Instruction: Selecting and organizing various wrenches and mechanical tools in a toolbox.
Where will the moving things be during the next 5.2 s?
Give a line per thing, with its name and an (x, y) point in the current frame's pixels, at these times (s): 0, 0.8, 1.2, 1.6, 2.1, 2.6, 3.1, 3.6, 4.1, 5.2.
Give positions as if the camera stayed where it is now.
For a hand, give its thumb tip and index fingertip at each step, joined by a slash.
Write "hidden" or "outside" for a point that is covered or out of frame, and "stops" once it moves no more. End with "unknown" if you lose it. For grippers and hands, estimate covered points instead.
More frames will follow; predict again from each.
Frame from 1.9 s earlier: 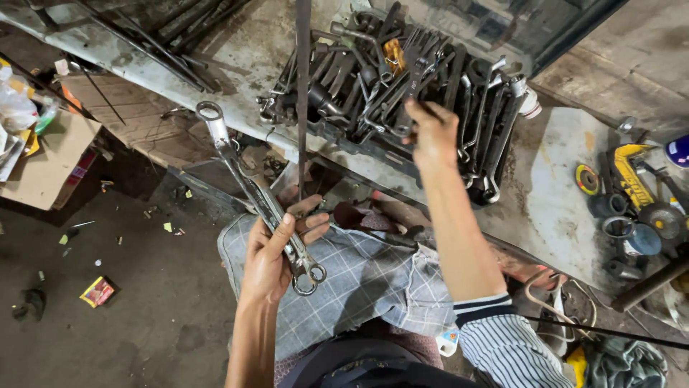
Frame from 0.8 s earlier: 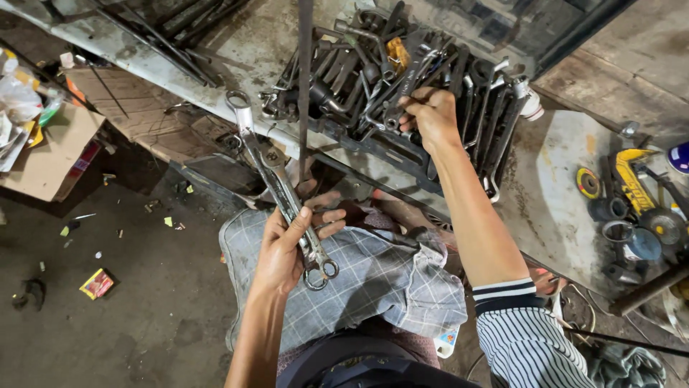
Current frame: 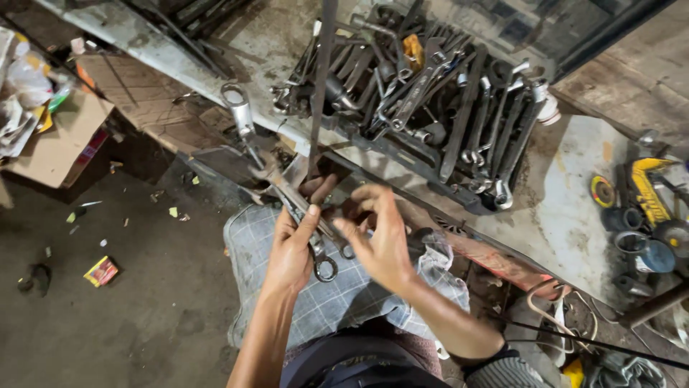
tarnished combination wrench: (305, 209) (445, 93) (420, 81) stops
large chrome ring wrench: (278, 183) (287, 183) (295, 181) (298, 181) (299, 184) (513, 132) (502, 104) (491, 95) (491, 95) hidden
left hand: (316, 206)/(321, 182) (325, 211)/(327, 183) (330, 212)/(336, 185) (334, 213)/(340, 186) (327, 218)/(346, 190) (318, 217)/(332, 193) (294, 175)/(300, 154) (268, 77)/(268, 61) (326, 75)/(302, 66) (318, 77)/(303, 75)
right hand: (337, 218)/(360, 193) (444, 101)/(441, 102) (409, 88)/(415, 93) (392, 142)/(400, 137) (339, 254)/(336, 239) (503, 197)/(506, 193) (499, 123)/(507, 125) (475, 131)/(493, 125) (486, 133)/(494, 131) (488, 137)/(496, 133)

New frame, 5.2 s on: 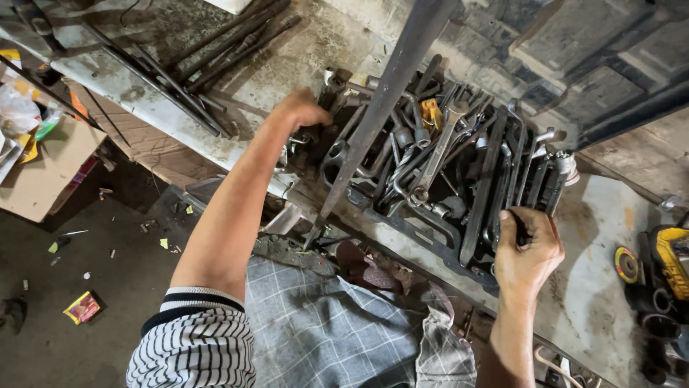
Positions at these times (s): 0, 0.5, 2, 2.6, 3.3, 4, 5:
bunch of assorted wrenches: (310, 116) (312, 116) (276, 108) (280, 114) (269, 116) (253, 114) (315, 274)
left hand: (327, 123)/(312, 117) (331, 124)/(310, 106) (288, 111)/(272, 102) (286, 117)/(271, 113) (281, 112)/(279, 110) (261, 108)/(269, 105) (306, 256)/(312, 242)
right hand: (506, 214)/(515, 211) (507, 215)/(515, 216) (509, 216)/(515, 217) (445, 178)/(446, 166) (312, 128)/(298, 122) (299, 108)/(288, 106) (570, 181)/(575, 178)

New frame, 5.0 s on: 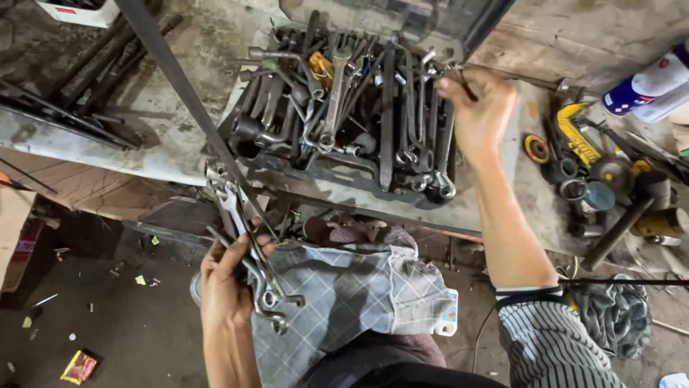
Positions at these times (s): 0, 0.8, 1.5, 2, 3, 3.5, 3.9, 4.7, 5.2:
bunch of assorted wrenches: (245, 248) (292, 266) (281, 237) (270, 267) (229, 273) (222, 265) (220, 267) (240, 263) (225, 262)
short shiny combination wrench: (237, 223) (292, 248) (289, 229) (289, 253) (349, 105) (326, 116) (326, 116) hidden hidden
thin small wrench: hidden hidden hidden hidden (254, 269) (250, 262) (313, 239) (357, 94) hidden
bent steel socket wrench: (235, 253) (284, 272) (282, 249) (282, 287) (233, 284) (227, 279) (232, 282) (264, 290) (287, 281)
chrome offset ring wrench: hidden hidden (281, 239) (274, 269) (230, 276) (226, 271) (225, 272) (247, 269) (233, 268)
left hand: (242, 238)/(246, 224) (294, 261)/(295, 243) (292, 238)/(286, 215) (295, 269)/(280, 254) (245, 265)/(231, 252) (245, 259)/(234, 248) (242, 260)/(234, 246) (238, 270)/(235, 243) (251, 260)/(234, 242)
right hand: (445, 81)/(448, 77) (370, 109)/(368, 103) (309, 252)/(310, 219) (312, 274)/(306, 245) (352, 107)/(353, 95) (271, 253)/(273, 238) (314, 228)/(309, 235) (346, 95)/(367, 92) (278, 289)/(277, 281)

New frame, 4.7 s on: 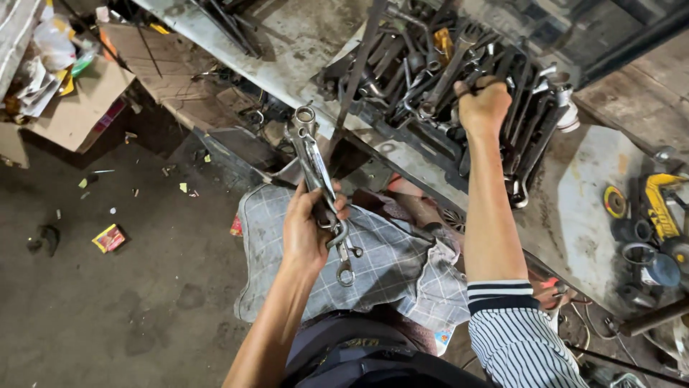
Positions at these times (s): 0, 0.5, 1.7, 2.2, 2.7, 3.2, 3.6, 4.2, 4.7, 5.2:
bunch of assorted wrenches: (321, 189) (313, 181) (315, 188) (306, 181) (308, 182) (307, 190) (309, 191) (311, 179) (294, 166) (304, 171)
bent steel socket wrench: (332, 221) (353, 223) (485, 104) hidden hidden hidden hidden hidden hidden hidden
slim chrome combination wrench: hidden hidden (330, 200) (322, 187) (363, 165) (521, 80) (469, 70) (464, 77) stops
chrome offset ring wrench: (324, 196) (317, 188) (321, 197) (314, 189) (314, 187) (318, 194) (320, 195) (319, 186) (365, 169) (497, 133)
silver L-shaped hex key: hidden hidden hidden hidden hidden hidden hidden hidden (300, 148) (313, 156)
left hand: (317, 194)/(322, 170) (337, 187)/(324, 168) (326, 189)/(319, 168) (323, 183)/(315, 161) (325, 184)/(317, 161) stops
right hand: (459, 84)/(480, 87) (344, 225)/(343, 219) (468, 102)/(473, 95) (347, 223)/(338, 227) (377, 212)/(368, 215) (479, 119)/(480, 122) (448, 94)/(453, 103) (345, 238)/(345, 228) (379, 229)/(372, 225) (465, 209)/(460, 201)

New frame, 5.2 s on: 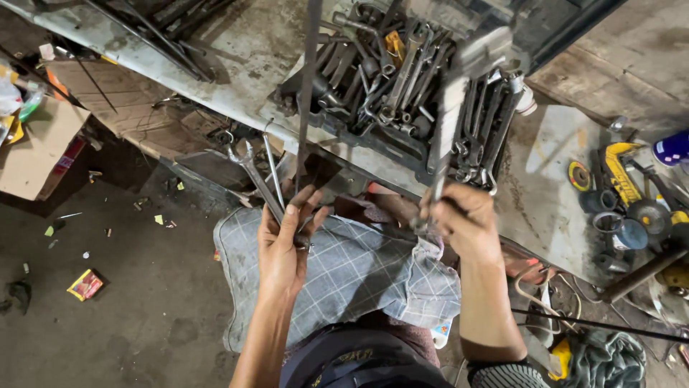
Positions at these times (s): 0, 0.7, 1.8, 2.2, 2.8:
chrome offset ring wrench: (447, 131) (424, 76) stops
silver L-shaped hex key: (273, 176) (301, 178) (367, 172) (459, 103) hidden
dark open-end wrench: (265, 194) (289, 199) (316, 203) stops
left hand: (292, 206)/(291, 184) (307, 213)/(310, 188) (327, 215)/(338, 200) (327, 220)/(335, 203) (315, 213)/(334, 201)
right hand: (430, 208)/(425, 201) (409, 87)/(415, 98) (364, 170)/(358, 170) (445, 107)/(443, 100) (391, 135)/(393, 136)

